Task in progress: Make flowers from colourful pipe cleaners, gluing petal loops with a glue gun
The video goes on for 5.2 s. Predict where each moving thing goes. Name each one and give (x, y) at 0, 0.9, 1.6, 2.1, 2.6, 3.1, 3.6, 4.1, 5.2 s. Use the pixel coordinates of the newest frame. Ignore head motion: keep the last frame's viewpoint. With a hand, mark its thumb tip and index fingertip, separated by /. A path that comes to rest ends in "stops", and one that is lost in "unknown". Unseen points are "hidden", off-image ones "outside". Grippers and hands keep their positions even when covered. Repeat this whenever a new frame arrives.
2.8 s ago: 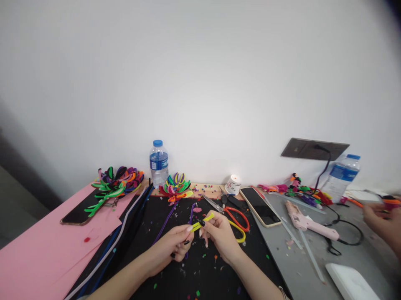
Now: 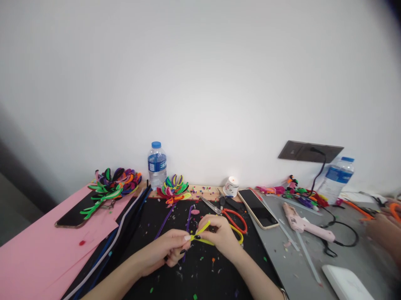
yellow pipe cleaner petal: (197, 237) (195, 243) (195, 245) (196, 242) (197, 241) (197, 255) (195, 249) (197, 241) (198, 235)
left hand: (192, 236)/(184, 250) (193, 243)/(189, 257) (194, 248)/(188, 264) (194, 242)/(192, 260) (194, 241)/(191, 258) (194, 253)/(186, 271) (194, 248)/(185, 268) (193, 239)/(191, 258) (193, 238)/(190, 255)
right hand: (196, 234)/(196, 236) (194, 239)/(194, 250) (189, 243)/(196, 250) (190, 236)/(197, 249) (191, 232)/(198, 246) (192, 255)/(194, 262) (189, 248)/(193, 256) (191, 232)/(196, 247) (194, 237)/(196, 244)

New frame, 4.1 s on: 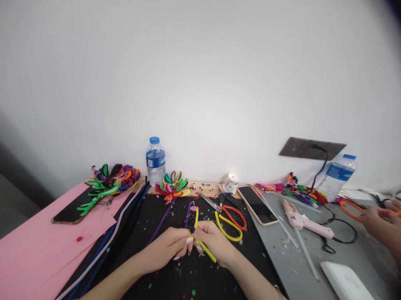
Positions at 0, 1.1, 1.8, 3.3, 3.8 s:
yellow pipe cleaner petal: (196, 238) (197, 231) (197, 238) (180, 222) (182, 219)
left hand: (192, 236)/(190, 254) (192, 234)/(188, 252) (193, 239)/(192, 255) (185, 217)/(188, 219) (186, 221)/(189, 212)
right hand: (190, 229)/(195, 244) (193, 234)/(195, 241) (193, 237)/(197, 247) (191, 237)/(191, 235) (197, 221)/(197, 228)

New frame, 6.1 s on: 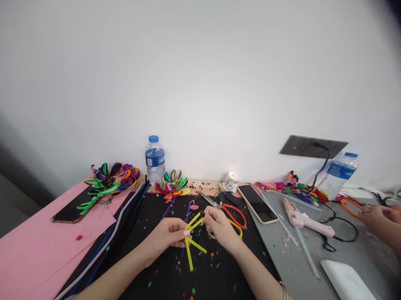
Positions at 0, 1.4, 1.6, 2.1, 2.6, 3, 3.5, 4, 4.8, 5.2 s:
yellow pipe cleaner petal: (189, 235) (189, 221) (191, 222) (188, 216) (192, 218) (194, 222) (194, 224) (193, 221) (195, 222) (188, 234)
left hand: (191, 231)/(190, 235) (188, 221)/(187, 226) (191, 224)/(188, 228) (184, 218)/(184, 214) (188, 221)/(190, 217) (191, 227)/(194, 226) (190, 226)/(194, 223) (187, 224)/(191, 221) (187, 227)/(190, 231) (188, 234)/(193, 241)
right hand: (202, 214)/(207, 223) (203, 215)/(203, 227) (204, 213)/(204, 225) (201, 211)/(199, 220) (198, 219)/(198, 217) (198, 216)/(199, 221) (199, 214)/(201, 222) (200, 213)/(203, 222) (201, 212)/(205, 222) (191, 230)/(195, 240)

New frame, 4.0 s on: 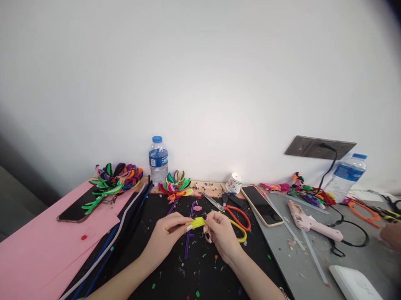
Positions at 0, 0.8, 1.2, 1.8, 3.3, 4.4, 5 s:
yellow pipe cleaner petal: (197, 223) (199, 223) (192, 236) (194, 233) (189, 257) (183, 222) (183, 222)
scissors with red and yellow handles: (227, 215) (227, 215) (227, 215) (227, 215) (227, 215) (223, 215) (210, 231)
left hand: (191, 226)/(195, 223) (191, 228)/(194, 233) (192, 236)/(197, 243) (195, 235)/(193, 254) (199, 244)/(188, 263) (186, 213)/(188, 230) (183, 212)/(184, 229)
right hand: (204, 215)/(207, 223) (205, 214)/(209, 224) (195, 231)/(198, 242) (194, 230)/(199, 237) (201, 240)/(207, 256) (222, 220)/(230, 223) (208, 243)/(215, 237)

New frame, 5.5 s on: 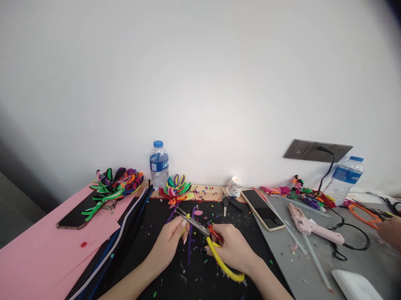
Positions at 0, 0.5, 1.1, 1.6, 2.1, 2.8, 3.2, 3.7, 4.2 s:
yellow pipe cleaner petal: (185, 229) (184, 234) (181, 222) (184, 218) (185, 220) (182, 240) (182, 223) (185, 219) (182, 228)
scissors with red and yellow handles: (212, 236) (214, 241) (212, 236) (211, 235) (212, 237) (217, 246) (214, 237) stops
left hand: (186, 219)/(186, 238) (189, 227)/(181, 241) (187, 221)/(188, 220) (184, 218)/(188, 219) (188, 217)/(188, 227) (186, 232)/(187, 230) (188, 224)/(190, 217) (186, 219)/(191, 222) (189, 218)/(186, 226)
right hand: (209, 251)/(219, 246) (212, 256)/(223, 248) (209, 245)/(223, 246) (208, 244)/(220, 247) (210, 246)/(222, 247) (213, 262)/(225, 248) (210, 246)/(224, 247) (208, 246)/(222, 249) (209, 250)/(222, 247)

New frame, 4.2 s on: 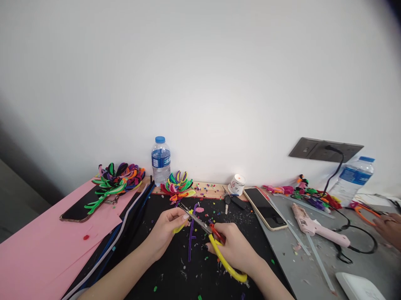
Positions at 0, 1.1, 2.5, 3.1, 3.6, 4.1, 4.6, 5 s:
yellow pipe cleaner petal: (183, 224) (184, 227) (186, 217) (184, 216) (187, 217) (188, 221) (187, 220) (187, 233)
scissors with red and yellow handles: (213, 236) (215, 235) (215, 234) (215, 231) (214, 232) (216, 235) (225, 215) (225, 212)
left hand: (190, 215)/(187, 223) (191, 217)/(189, 228) (187, 216)/(188, 219) (184, 214)/(185, 220) (186, 217)/(189, 223) (189, 220)/(190, 229) (191, 217)/(192, 222) (195, 223)/(197, 220)
right hand: (210, 247)/(223, 245) (213, 246)/(225, 241) (214, 249)/(222, 240) (214, 245)/(222, 237) (213, 245)/(221, 239) (224, 239)/(224, 243) (226, 222)/(229, 221) (231, 215)/(229, 211)

